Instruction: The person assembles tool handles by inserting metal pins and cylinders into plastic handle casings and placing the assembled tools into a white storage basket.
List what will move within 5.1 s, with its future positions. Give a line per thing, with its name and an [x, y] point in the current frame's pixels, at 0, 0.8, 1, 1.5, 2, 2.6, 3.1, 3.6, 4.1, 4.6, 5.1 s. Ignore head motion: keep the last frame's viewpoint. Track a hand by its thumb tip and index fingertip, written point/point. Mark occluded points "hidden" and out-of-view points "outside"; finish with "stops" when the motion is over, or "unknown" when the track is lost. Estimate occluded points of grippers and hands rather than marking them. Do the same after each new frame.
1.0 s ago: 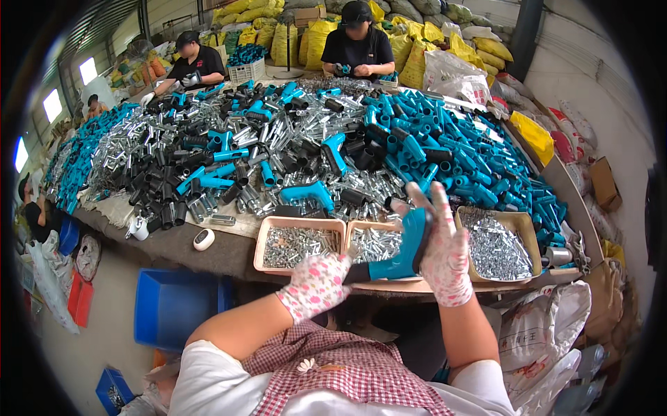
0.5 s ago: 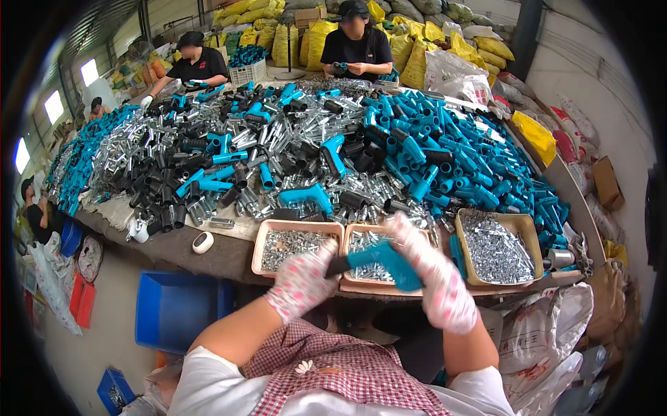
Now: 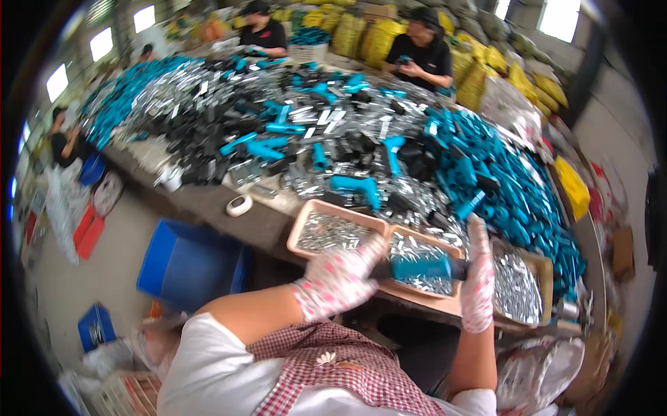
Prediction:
teal handle casing with black cylinder: [419, 268] [468, 279] [450, 309] [452, 286] [459, 275] hidden hidden hidden hidden hidden hidden
teal plastic handle casing: hidden hidden hidden hidden hidden hidden [417, 207] [403, 211] [418, 220] [413, 223] [409, 215]
left hand: [370, 288]/[378, 246] [389, 268]/[400, 248] [400, 260]/[406, 244] [404, 267]/[406, 253] [397, 263]/[399, 244] [377, 197]/[369, 194] [410, 190]/[414, 191] [391, 213]/[385, 210] [397, 234]/[387, 222] [376, 250]/[378, 213] [417, 266]/[409, 232]
right hand: [482, 253]/[473, 225] [483, 240]/[439, 221] [408, 308]/[400, 282] [408, 279]/[407, 225] [421, 258]/[425, 230] [447, 213]/[440, 182] [410, 218]/[418, 193] [421, 221]/[419, 209] [431, 219]/[416, 221] [412, 240]/[401, 221] [419, 234]/[403, 225]

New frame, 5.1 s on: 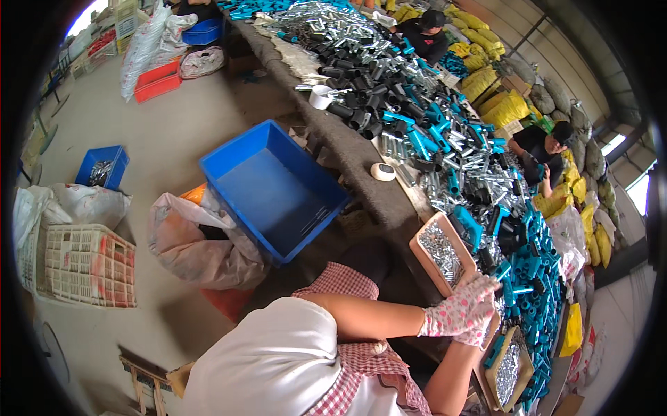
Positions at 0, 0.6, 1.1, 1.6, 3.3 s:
teal plastic handle casing: [501, 275] [502, 278] [495, 247] [496, 271] hidden
left hand: [490, 312]/[499, 286] [456, 240]/[471, 251] [451, 234]/[459, 240] [460, 225]/[479, 230] [421, 343]/[445, 311]
right hand: [499, 292]/[493, 278] [505, 280]/[492, 271] [481, 255]/[478, 245] [480, 264]/[480, 258] [545, 315]/[542, 315]

